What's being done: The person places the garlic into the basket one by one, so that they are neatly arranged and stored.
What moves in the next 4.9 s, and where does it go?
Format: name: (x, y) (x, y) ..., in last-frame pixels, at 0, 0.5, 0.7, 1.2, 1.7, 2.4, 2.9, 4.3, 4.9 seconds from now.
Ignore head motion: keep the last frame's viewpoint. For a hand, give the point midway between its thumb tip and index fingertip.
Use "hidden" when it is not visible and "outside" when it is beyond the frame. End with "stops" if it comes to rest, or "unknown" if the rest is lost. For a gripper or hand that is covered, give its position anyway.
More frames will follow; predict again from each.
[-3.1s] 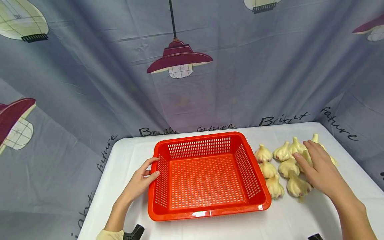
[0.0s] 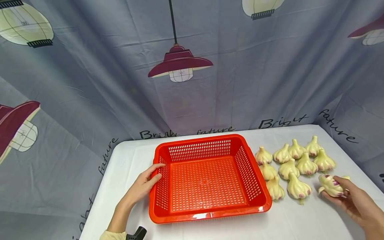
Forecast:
garlic bulb with purple streaks: (332, 185) (330, 176) (327, 171) (306, 159) (286, 150) (261, 141) (243, 141) (198, 155) (189, 159)
right hand: (340, 177) (337, 170) (331, 166) (311, 154) (287, 145) (261, 137) (244, 138) (199, 157) (190, 161)

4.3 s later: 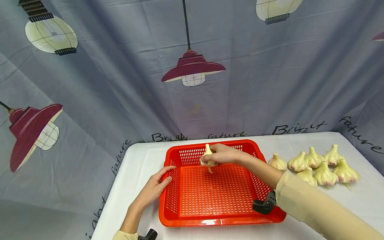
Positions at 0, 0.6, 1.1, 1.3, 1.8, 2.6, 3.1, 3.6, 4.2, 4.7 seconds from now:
garlic bulb with purple streaks: (208, 159) (199, 162) (193, 166) (191, 168) (186, 169) stops
right hand: (209, 161) (200, 165) (195, 170) (193, 171) (190, 173) (187, 174) (187, 173) (189, 170) (199, 158) (207, 150)

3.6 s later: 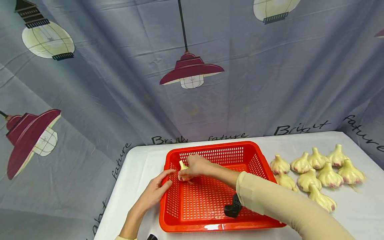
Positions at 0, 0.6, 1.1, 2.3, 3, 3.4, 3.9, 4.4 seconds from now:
right hand: (189, 173) (199, 161) (207, 152) (237, 149) (256, 151) (274, 151) (293, 153) (310, 161)

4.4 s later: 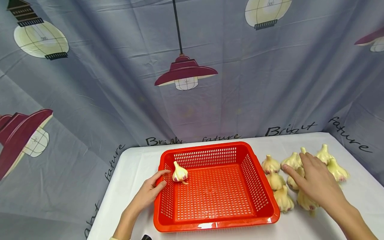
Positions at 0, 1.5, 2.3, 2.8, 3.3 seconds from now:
right hand: (298, 159) (325, 191) (311, 191) (308, 191) (311, 192)

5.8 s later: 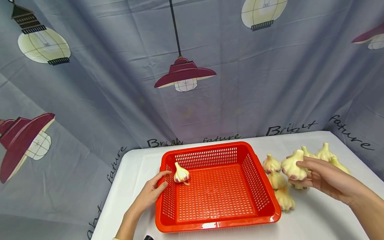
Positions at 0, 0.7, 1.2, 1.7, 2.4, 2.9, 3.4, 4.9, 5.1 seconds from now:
garlic bulb with purple streaks: hidden (274, 161) (255, 159) (235, 161) (219, 164) (209, 165) (204, 169) (195, 171) (195, 171)

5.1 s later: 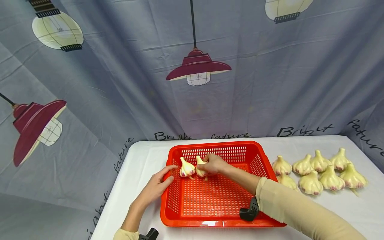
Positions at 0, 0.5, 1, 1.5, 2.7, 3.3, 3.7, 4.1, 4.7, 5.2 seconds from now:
right hand: (206, 166) (205, 167) (208, 165) (212, 160) (240, 153) (267, 153) (287, 159) (299, 164) (313, 175) (319, 189)

